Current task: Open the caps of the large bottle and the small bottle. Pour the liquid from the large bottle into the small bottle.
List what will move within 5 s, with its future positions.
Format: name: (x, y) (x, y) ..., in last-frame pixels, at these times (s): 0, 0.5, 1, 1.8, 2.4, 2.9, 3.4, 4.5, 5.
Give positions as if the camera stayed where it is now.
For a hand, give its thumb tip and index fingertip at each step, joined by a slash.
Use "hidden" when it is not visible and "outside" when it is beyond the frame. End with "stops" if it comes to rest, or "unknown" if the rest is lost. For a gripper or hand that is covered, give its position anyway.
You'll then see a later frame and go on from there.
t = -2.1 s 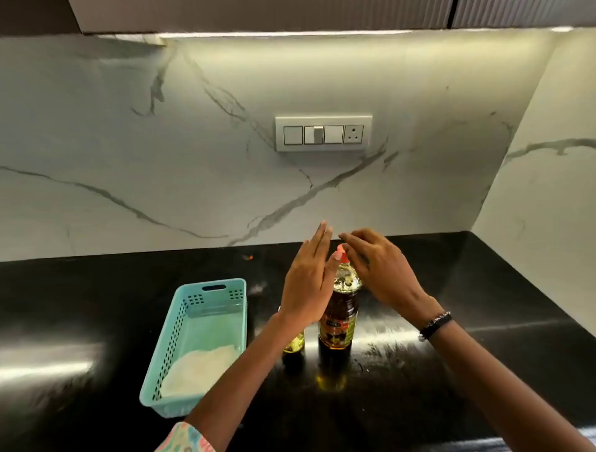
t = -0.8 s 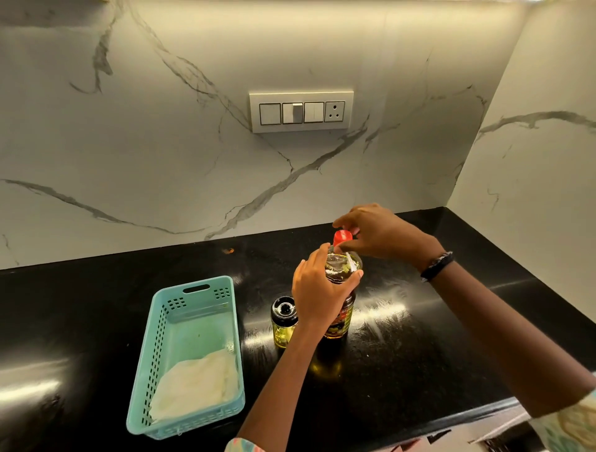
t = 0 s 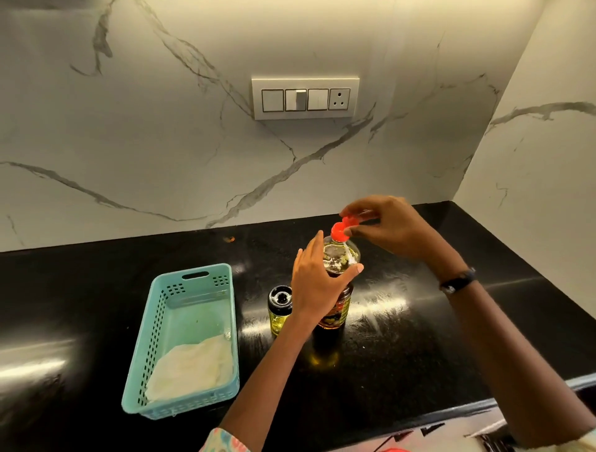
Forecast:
red bottle cap: (350, 223) (353, 353) stops
black bottle stopper cap: (281, 296) (281, 296) (281, 296) (278, 297) (277, 290) (298, 320) (302, 361) (305, 366) (305, 366)
left hand: (363, 261)/(322, 229) (344, 369)/(345, 345) (344, 368)/(343, 345) (259, 310)/(255, 295) (255, 315)/(251, 301) (278, 346)/(288, 336) (289, 374)/(294, 359) (306, 312)/(306, 289) (329, 283)/(319, 259)
right hand: (345, 230)/(341, 212) (349, 363)/(355, 352) (349, 366)/(355, 342) (285, 290)/(278, 288) (278, 281)/(277, 285) (309, 323)/(305, 315) (314, 357)/(308, 358) (344, 305)/(366, 275) (323, 288)/(336, 254)

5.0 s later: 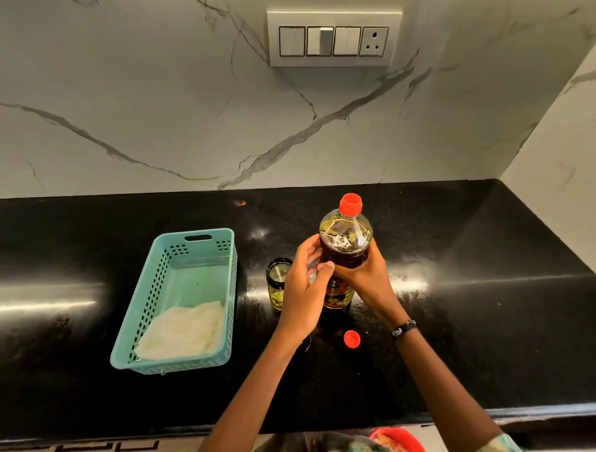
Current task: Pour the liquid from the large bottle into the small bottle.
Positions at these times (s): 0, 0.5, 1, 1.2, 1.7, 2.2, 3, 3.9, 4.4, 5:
large plastic oil bottle: (344, 255) (342, 254) (337, 246) (340, 247) (355, 246) (360, 223) (339, 197) (329, 193) (338, 205) (359, 239)
left hand: (331, 263)/(324, 235) (322, 262)/(319, 235) (280, 273)/(268, 250) (287, 282)/(263, 252) (301, 296)/(272, 263) (302, 293)/(279, 269) stops
right hand: (325, 267)/(346, 230) (317, 259)/(338, 230) (321, 269)/(327, 220) (327, 271)/(326, 224) (334, 265)/(324, 226) (342, 239)/(327, 220) (312, 218)/(308, 218) (306, 223)/(304, 226) (313, 228)/(305, 226) (346, 257)/(329, 232)

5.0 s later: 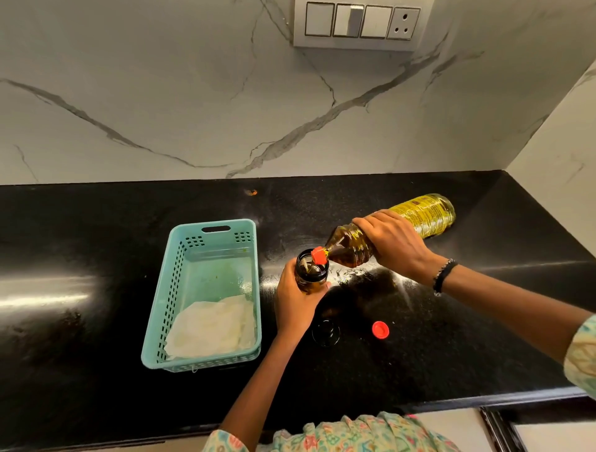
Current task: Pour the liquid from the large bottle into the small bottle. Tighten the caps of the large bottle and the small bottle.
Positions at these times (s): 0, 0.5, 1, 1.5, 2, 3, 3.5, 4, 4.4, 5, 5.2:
large plastic oil bottle: (387, 230) (385, 249) (383, 258) (374, 253) (372, 245) stops
red bottle cap: (380, 330) (380, 330) (380, 330) (380, 330) (380, 330) (380, 330) (380, 330) (379, 326) (417, 266) (407, 188) (399, 185)
left hand: (333, 286)/(310, 262) (333, 285)/(307, 260) (334, 285)/(307, 262) (345, 274)/(305, 235) (356, 254)/(348, 216) (374, 260)/(359, 218) (371, 318)/(373, 298) (374, 329)/(374, 310) (408, 275)/(411, 250) (423, 229)/(376, 187) (416, 226)/(373, 191)
right hand: (375, 249)/(359, 223) (369, 259)/(361, 233) (365, 264)/(361, 239) (356, 262)/(356, 234) (351, 245)/(364, 218) (356, 262)/(378, 218) (384, 333)/(384, 312) (378, 337)/(376, 315) (417, 281)/(422, 252) (413, 201)/(408, 175) (403, 189)/(391, 168)

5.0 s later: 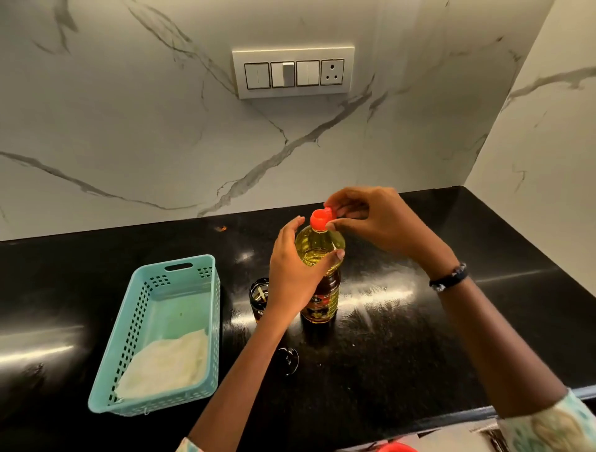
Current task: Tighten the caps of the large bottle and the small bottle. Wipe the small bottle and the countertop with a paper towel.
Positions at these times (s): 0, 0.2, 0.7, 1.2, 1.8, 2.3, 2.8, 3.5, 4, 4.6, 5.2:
black bottle stopper cap: (287, 361) (287, 361) (287, 361) (287, 361) (287, 361) (287, 361) (288, 361) (263, 287) (258, 288) (255, 286) (242, 291)
left hand: (345, 250)/(305, 215) (340, 248)/(305, 219) (337, 249)/(306, 222) (337, 250)/(304, 223) (337, 251)/(305, 222) (268, 353)/(269, 339) (272, 370)/(271, 358) (236, 292)/(243, 281) (242, 295)/(246, 281) (246, 299)/(247, 282) (188, 305)/(192, 290)
right hand: (328, 226)/(326, 203) (320, 216)/(311, 197) (307, 216)/(320, 204) (306, 216)/(306, 201) (311, 220)/(328, 212) (310, 350)/(306, 355) (301, 355)/(297, 352) (278, 290)/(276, 277) (270, 310)/(258, 298) (269, 295)/(261, 280) (231, 292)/(225, 279)

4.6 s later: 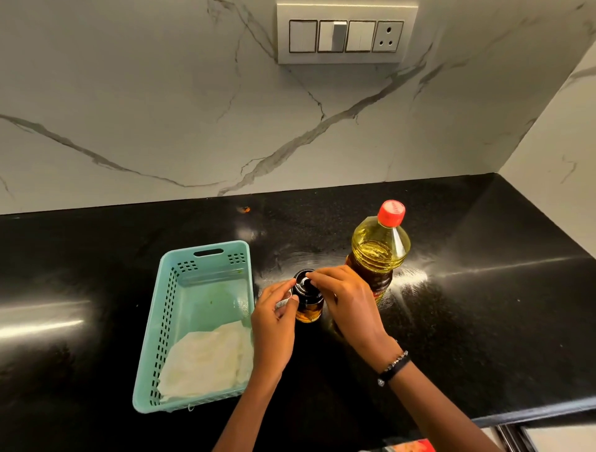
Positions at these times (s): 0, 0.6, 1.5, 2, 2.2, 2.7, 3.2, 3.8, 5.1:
small glass bottle: (308, 298) (308, 298) (308, 298) (308, 298) (308, 298) (308, 298) (308, 298) (308, 298) (315, 369)
white paper towel: (206, 360) (206, 360) (206, 359) (201, 354) (208, 336) (223, 335) (201, 342) (265, 316) (322, 336)
white paper towel: hidden hidden hidden hidden hidden (219, 349) (194, 355) (201, 356) (201, 358)
left hand: (293, 293)/(292, 275) (236, 301)/(239, 284) (138, 345)/(148, 331) (142, 347)/(149, 333) (167, 338)/(167, 322) (182, 327)/(187, 312) (172, 341)/(159, 325) (168, 357)/(168, 344) (336, 365)/(316, 326)
right hand: (318, 290)/(309, 274) (280, 288)/(273, 273) (192, 328)/(192, 325) (185, 324)/(189, 323) (199, 305)/(200, 311) (226, 290)/(224, 298) (207, 295)/(209, 299) (280, 288)/(274, 288) (313, 357)/(311, 346)

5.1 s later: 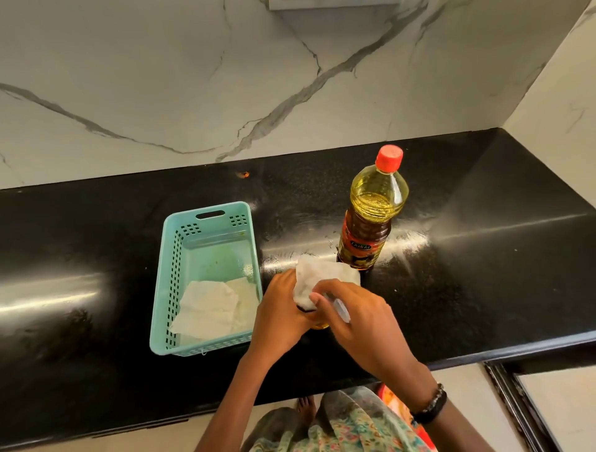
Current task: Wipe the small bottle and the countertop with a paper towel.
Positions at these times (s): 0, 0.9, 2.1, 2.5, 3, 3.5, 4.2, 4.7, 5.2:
small glass bottle: (318, 312) (310, 305) (341, 301) (351, 302) (352, 307) (354, 305) (354, 302) (354, 299) (355, 297)
black bottle stopper cap: hidden (303, 293) (328, 287) (333, 290) (332, 296) (332, 295) (333, 294) stops
white paper towel: (323, 280) (313, 290) (340, 313) (341, 318) (345, 314) (345, 315) (347, 310) stops
left hand: (337, 307)/(317, 275) (329, 308)/(314, 277) (331, 310)/(327, 268) (330, 311)/(337, 274) (323, 314)/(344, 283) (320, 309)/(348, 285) (334, 316)/(335, 268) (327, 310)/(342, 270) (324, 308)/(353, 275)
right hand: (314, 296)/(312, 289) (322, 312)/(322, 299) (343, 315)/(339, 300) (346, 318)/(341, 306) (347, 319)/(340, 307) (348, 321)/(340, 306) (356, 311)/(352, 296) (348, 310)/(345, 296) (348, 311)/(345, 297)

